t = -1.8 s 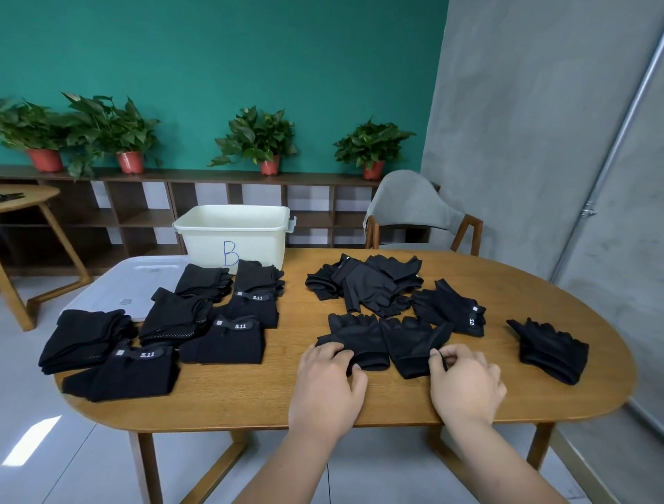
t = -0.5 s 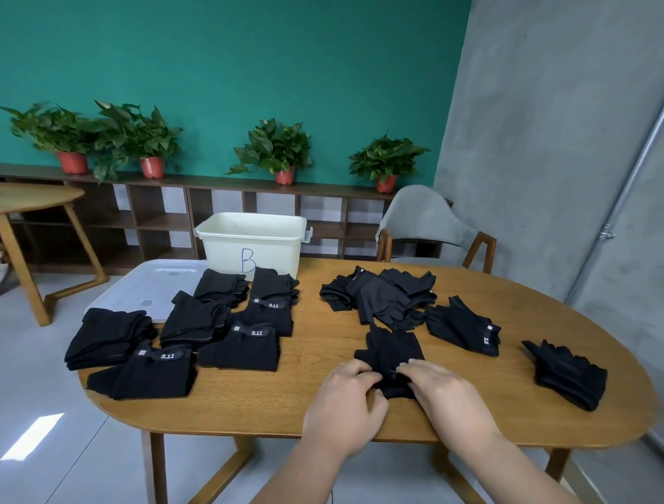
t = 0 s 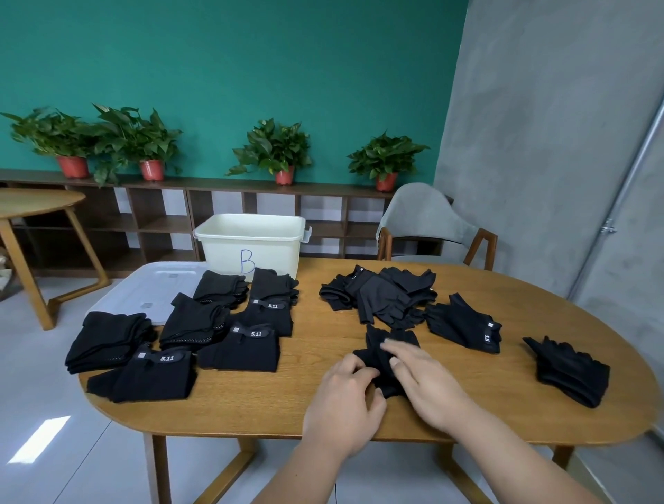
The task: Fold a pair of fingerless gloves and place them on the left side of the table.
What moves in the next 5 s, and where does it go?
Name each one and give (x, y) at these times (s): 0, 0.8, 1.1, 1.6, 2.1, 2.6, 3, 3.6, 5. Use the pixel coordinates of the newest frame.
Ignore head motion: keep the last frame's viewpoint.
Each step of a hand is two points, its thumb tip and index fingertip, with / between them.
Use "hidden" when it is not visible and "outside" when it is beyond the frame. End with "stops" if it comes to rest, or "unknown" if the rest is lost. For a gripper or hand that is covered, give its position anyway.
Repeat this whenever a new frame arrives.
black fingerless glove: (388, 353) (378, 349) (373, 347) (377, 361) (389, 365) (384, 355) (379, 354) (379, 356) (378, 373)
black fingerless glove: (364, 358) hidden hidden hidden (379, 388) (374, 384) (376, 377) stops
left hand: (381, 385)/(381, 368) (374, 383)/(373, 368) (372, 377)/(370, 357) (365, 370)/(368, 345) (363, 369)/(368, 355) (378, 374)/(380, 354) (359, 364)/(364, 347) (385, 379)/(371, 351) (356, 359)/(351, 355)
right hand: (394, 359)/(380, 344) (366, 355)/(363, 332) (362, 346)/(362, 326) (367, 361)/(366, 337) (396, 360)/(386, 357) (387, 368)/(377, 350) (383, 378)/(383, 362) (398, 378)/(388, 357) (393, 368)/(399, 375)

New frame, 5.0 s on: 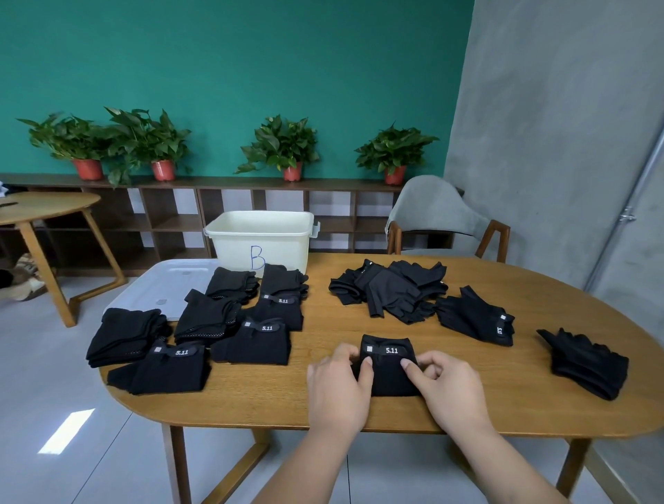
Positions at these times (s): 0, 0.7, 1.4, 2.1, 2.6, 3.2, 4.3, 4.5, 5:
black fingerless glove: (388, 366) (378, 368) (365, 375) (275, 394) (252, 386) (243, 384) stops
black fingerless glove: (388, 372) (378, 374) (363, 379) (273, 398) (250, 390) (241, 387) stops
black fingerless glove: (476, 317) (476, 317) (476, 317) (476, 317) (476, 317) (476, 317) (472, 320) (474, 325) (445, 334)
left hand: (366, 352)/(361, 348) (358, 359)/(363, 354) (420, 395)/(395, 350) (316, 418)/(308, 369) (288, 405)/(281, 357) (350, 373)/(338, 330) (403, 363)/(387, 337) (404, 364)/(387, 338) (398, 356)/(382, 323)
right hand: (403, 361)/(410, 368) (391, 361)/(391, 333) (438, 346)/(429, 344) (424, 351)/(422, 357) (420, 352)/(419, 360) (419, 352)/(416, 361) (463, 349)/(470, 342) (481, 344)/(491, 337) (442, 345)/(439, 316)

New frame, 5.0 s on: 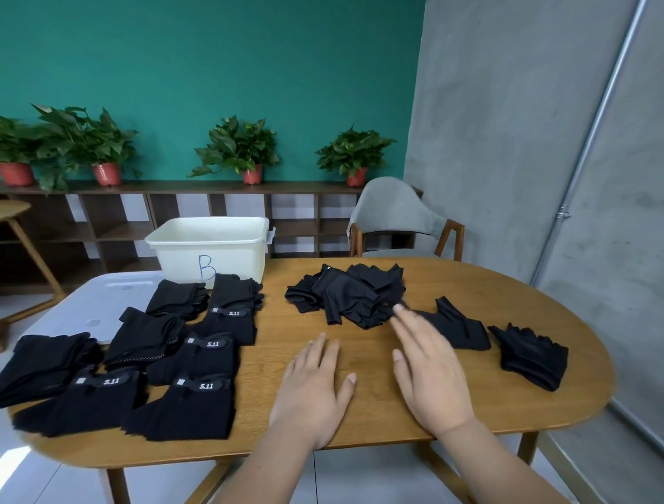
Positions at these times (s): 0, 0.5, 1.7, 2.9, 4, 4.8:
black fingerless glove: (401, 337) (367, 351) (342, 361) (341, 366) (345, 360) (368, 368)
black fingerless glove: (456, 326) (456, 326) (410, 347) (411, 357) (402, 360) (411, 316)
left hand: (352, 366)/(336, 331) (356, 377)/(354, 338) (339, 368)/(331, 368) (373, 408)/(369, 365) (352, 394)/(340, 359) (352, 394)/(349, 359)
right hand: (396, 351)/(393, 321) (377, 368)/(366, 358) (382, 360)/(377, 352) (394, 368)/(390, 344) (415, 375)/(427, 360) (417, 329)/(409, 299)

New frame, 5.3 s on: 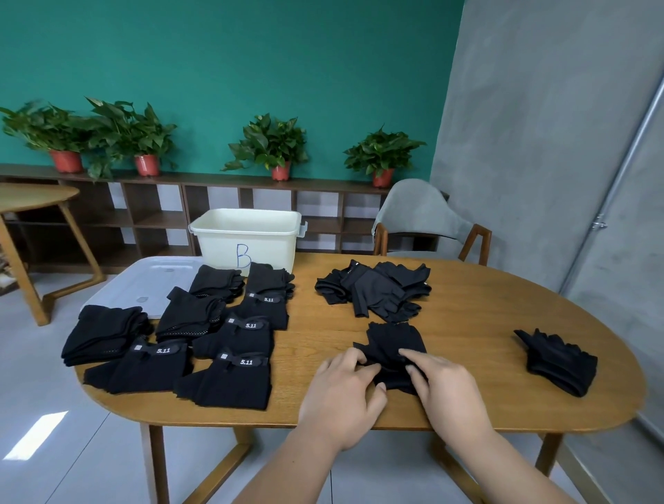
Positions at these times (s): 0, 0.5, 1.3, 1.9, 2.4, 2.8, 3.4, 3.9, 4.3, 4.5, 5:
black fingerless glove: (386, 367) (377, 363) hidden hidden (373, 362) (378, 362) (383, 366) (385, 368) (383, 360) (381, 366) (380, 374)
black fingerless glove: (395, 350) (392, 348) (384, 351) (380, 350) (379, 350) (385, 344) (383, 346) (384, 355) (383, 353) (381, 360) (380, 369)
left hand: (381, 381)/(377, 363) (373, 372)/(373, 361) (369, 377)/(360, 332) (367, 380)/(361, 337) (382, 378)/(377, 344) (380, 373)/(364, 340) (379, 377)/(370, 341) (371, 373)/(373, 350) (367, 359)/(363, 346) (362, 355)/(355, 348) (362, 355)/(349, 342)
right hand: (411, 372)/(403, 350) (395, 379)/(388, 365) (384, 352)/(379, 329) (367, 343)/(368, 322) (385, 343)/(377, 329) (388, 363)/(383, 343) (395, 381)/(387, 353) (404, 368)/(393, 352) (397, 371)/(397, 355) (401, 367)/(403, 363) (396, 367)/(402, 356)

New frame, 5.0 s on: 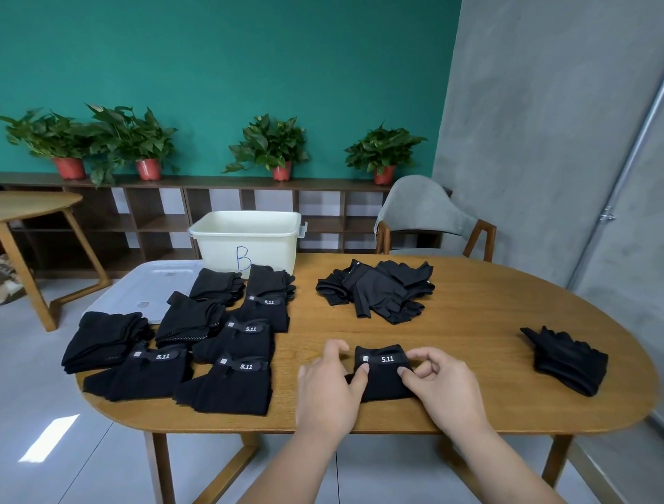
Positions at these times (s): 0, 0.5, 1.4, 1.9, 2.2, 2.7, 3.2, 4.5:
black fingerless glove: (382, 376) (377, 375) (368, 364) (328, 332) (330, 325) (329, 322) (335, 322) (326, 279)
black fingerless glove: (382, 371) (377, 371) (370, 361) (330, 330) (332, 322) (331, 320) (337, 319) (328, 277)
pile of black gloves: (377, 288) (377, 288) (377, 288) (377, 288) (378, 280) (394, 292) (438, 314) (433, 303)
left hand: (364, 358)/(350, 344) (369, 365)/(366, 349) (416, 386)/(391, 344) (371, 344)/(350, 313) (372, 342)/(353, 311) (367, 343)/(350, 311) (372, 339)/(354, 310) (348, 292)/(334, 277)
right hand: (399, 369)/(404, 358) (390, 367)/(388, 338) (432, 344)/(421, 329) (392, 319)/(396, 296) (355, 290)/(357, 263) (357, 299)/(363, 281) (394, 321)/(403, 300) (394, 318)/(401, 295)

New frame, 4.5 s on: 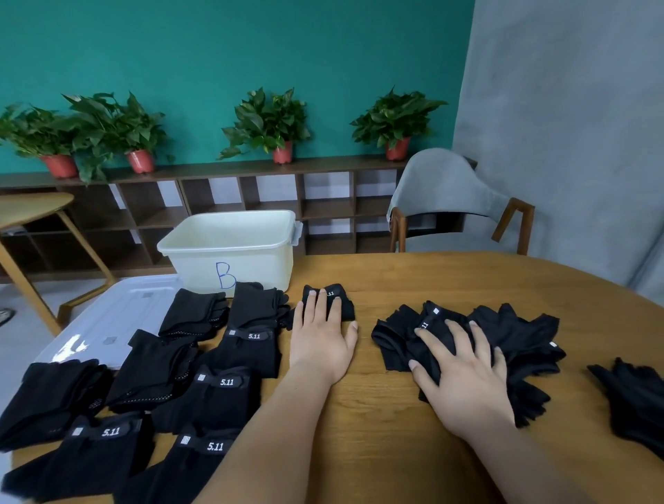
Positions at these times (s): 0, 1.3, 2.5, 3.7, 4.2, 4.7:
pile of black gloves: (469, 348) (506, 418) stops
black fingerless glove: hidden (495, 326) (348, 381) stops
black fingerless glove: hidden hidden (553, 380) (523, 393) (485, 381) (474, 380)
left hand: (353, 319)/(336, 295) (401, 415)/(390, 380) (385, 423)/(374, 386) (392, 427)/(382, 385) stops
right hand: (414, 358)/(421, 323) (491, 326)/(491, 318) (434, 414)/(430, 381) (462, 399)/(494, 374) (467, 401)/(462, 387) (442, 390)/(465, 383)

